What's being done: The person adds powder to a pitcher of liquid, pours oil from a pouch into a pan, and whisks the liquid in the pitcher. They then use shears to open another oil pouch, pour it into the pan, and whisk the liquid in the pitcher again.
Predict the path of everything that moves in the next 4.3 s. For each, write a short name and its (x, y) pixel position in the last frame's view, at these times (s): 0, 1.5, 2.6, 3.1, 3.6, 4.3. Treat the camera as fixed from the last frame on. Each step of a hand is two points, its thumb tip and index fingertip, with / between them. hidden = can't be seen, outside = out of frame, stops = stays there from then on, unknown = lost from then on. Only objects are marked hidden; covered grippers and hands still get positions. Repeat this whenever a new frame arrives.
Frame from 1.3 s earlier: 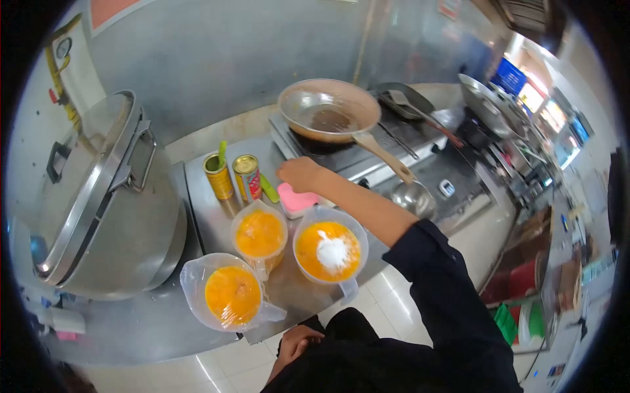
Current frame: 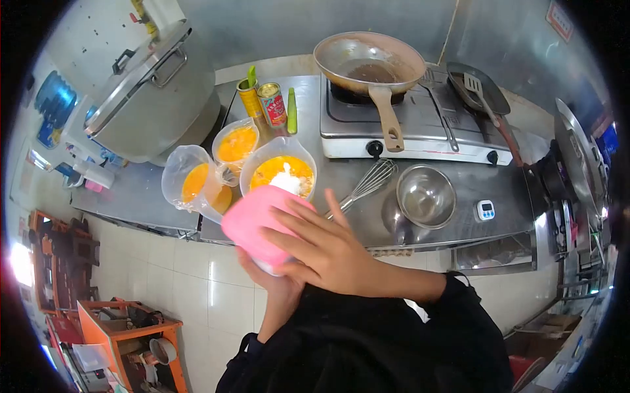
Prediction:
pink plastic lid: (264, 222) (350, 227) stops
clear tub of white powder: (268, 261) (193, 298) (198, 283) (254, 247) (252, 271) hidden
green double-ended measuring spoon: (252, 77) (251, 77) (200, 20) (223, 167) (235, 194) (232, 207)
left hand: (231, 250)/(254, 214) (175, 304)/(189, 271) (165, 288)/(180, 254) (183, 260)/(211, 226) (201, 266)/(224, 235) unknown
right hand: (283, 270)/(273, 222) (252, 86)/(262, 70) (183, 17)/(198, 10) (208, 230)/(181, 222) (215, 258)/(211, 251) (222, 277)/(209, 266)

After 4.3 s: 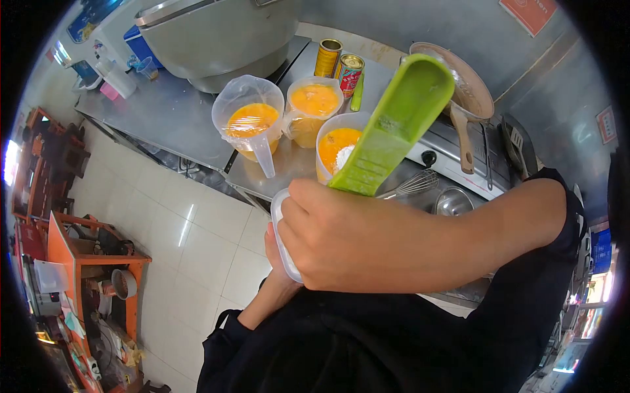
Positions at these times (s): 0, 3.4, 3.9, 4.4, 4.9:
clear tub of white powder: hidden hidden hidden (322, 246) (256, 228)
green double-ended measuring spoon: (369, 167) (374, 194) (367, 166) (387, 152) (443, 138)
right hand: (336, 241)/(325, 225) (346, 271)/(352, 259) (330, 265)/(337, 249) (346, 243)/(332, 223) (398, 165)/(403, 146)

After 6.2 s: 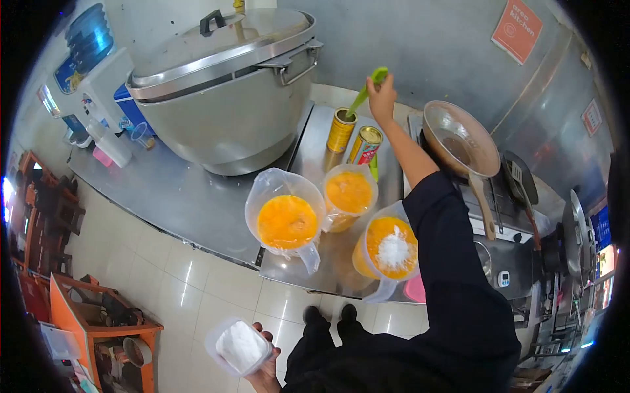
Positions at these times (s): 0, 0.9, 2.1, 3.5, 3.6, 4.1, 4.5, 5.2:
pink plastic lid: (415, 289) (420, 284) (436, 309) (445, 268) (454, 189) (321, 152) (330, 154) (330, 154)
clear tub of white powder: (239, 347) (338, 328) (388, 322) (404, 264) (417, 186) (317, 166) (315, 173) hidden
green double-ended measuring spoon: (365, 92) (347, 106) stops
left hand: (219, 350)/(238, 324) (325, 314)/(364, 310) (410, 340)/(417, 294) (416, 306)/(391, 263) (392, 314)/(370, 267) (282, 320)/(275, 309) (306, 318)/(298, 297) (389, 293)/(377, 278)
right hand: (365, 77)/(379, 75) (423, 286)/(435, 272) (425, 345)/(443, 313) (472, 227)/(439, 218) (474, 160)/(438, 154) (317, 144)/(322, 141) (330, 150)/(335, 147) (419, 278)/(416, 272)

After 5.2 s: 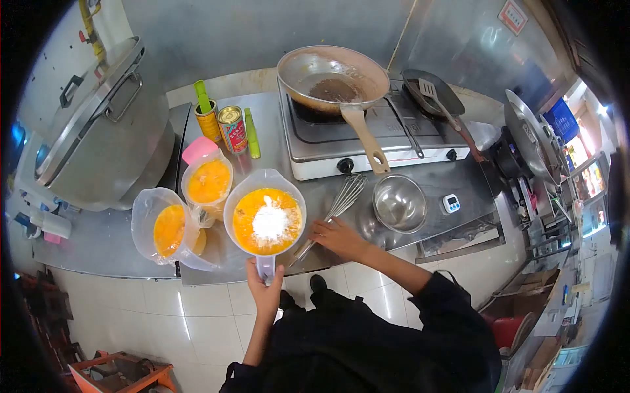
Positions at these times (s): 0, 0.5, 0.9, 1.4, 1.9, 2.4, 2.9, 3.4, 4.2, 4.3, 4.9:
metal whisk: (328, 216) (357, 251) (355, 226) (288, 221) (273, 206) hidden hidden hidden hidden hidden hidden
black-handled scissors: hidden hidden hidden hidden hidden hidden (519, 386) (519, 386) (513, 388) (513, 390) outside
left hand: (282, 268)/(266, 256) (267, 264)/(234, 251) (269, 264)/(233, 249) (268, 265)/(230, 249) (282, 293)/(268, 273) (395, 376)/(397, 364) outside outside (512, 391)/(514, 388) (511, 392)/(514, 390) outside
right hand: (323, 239)/(316, 235) (365, 265)/(355, 251) (368, 254)/(385, 231) (284, 238)/(285, 223) (357, 325)/(376, 310) outside outside unknown

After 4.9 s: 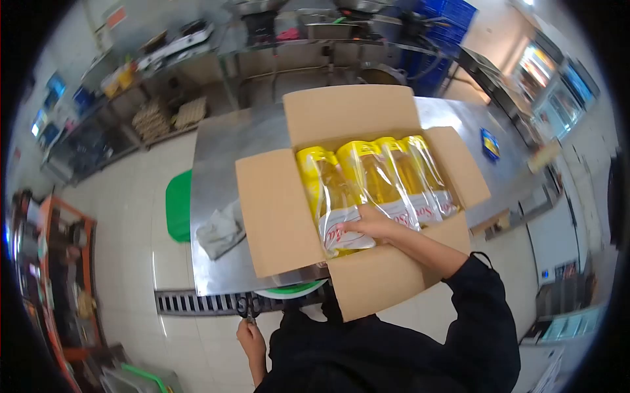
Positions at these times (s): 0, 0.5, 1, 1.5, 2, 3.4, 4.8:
black-handled scissors: (248, 310) (204, 335) (138, 299) (146, 254) (135, 251) (238, 275) (231, 275)
yellow Sovia oil pouch: (330, 201) (372, 178) (167, 295) (181, 284) (182, 277) (174, 271) (192, 260)
left hand: (251, 323)/(253, 325) (208, 343)/(216, 341) (139, 308)/(145, 307) (163, 269)/(156, 259) (158, 249)/(146, 254) (200, 275)/(196, 258) (165, 244)/(169, 235)
right hand: (338, 230)/(341, 223) (379, 202)/(384, 126) (169, 299)/(171, 282) (195, 269)/(190, 274) (190, 262)/(189, 256) (220, 309)/(221, 308) (219, 297)/(233, 283)

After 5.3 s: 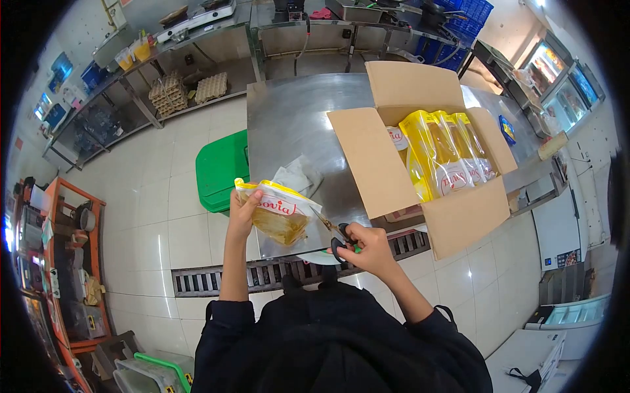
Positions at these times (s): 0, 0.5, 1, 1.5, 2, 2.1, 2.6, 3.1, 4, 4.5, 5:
black-handled scissors: (335, 233) (330, 226) (323, 219) (344, 225) (337, 204) (336, 209) (336, 209) (336, 209) (336, 209) (336, 209) hidden
yellow Sovia oil pouch: (279, 211) (277, 212) (275, 210) (270, 213) (206, 267) (187, 291) (119, 318) (88, 252) (85, 160) (86, 149) (90, 125)
small plastic pouch corner: hidden hidden hidden hidden (306, 212) (306, 212) (320, 211) (177, 197) (160, 190) hidden hidden
left hand: (258, 190)/(261, 186) (260, 189)/(262, 187) (259, 188)/(261, 186) (246, 198)/(244, 191) (170, 278)/(169, 267) (148, 305)/(147, 296) (100, 324)/(102, 321) (70, 258)/(74, 256) (74, 160)/(78, 158) (77, 147)/(80, 148) (85, 123)/(86, 126)
right hand: (335, 252)/(349, 238) (330, 243)/(344, 232) (326, 236)/(342, 232) (342, 237)/(353, 236) (333, 219)/(337, 212) (307, 221)/(312, 210) (316, 215)/(319, 213) (178, 195)/(178, 192) (157, 188)/(159, 189) (198, 191)/(199, 191) (195, 194)/(201, 198)

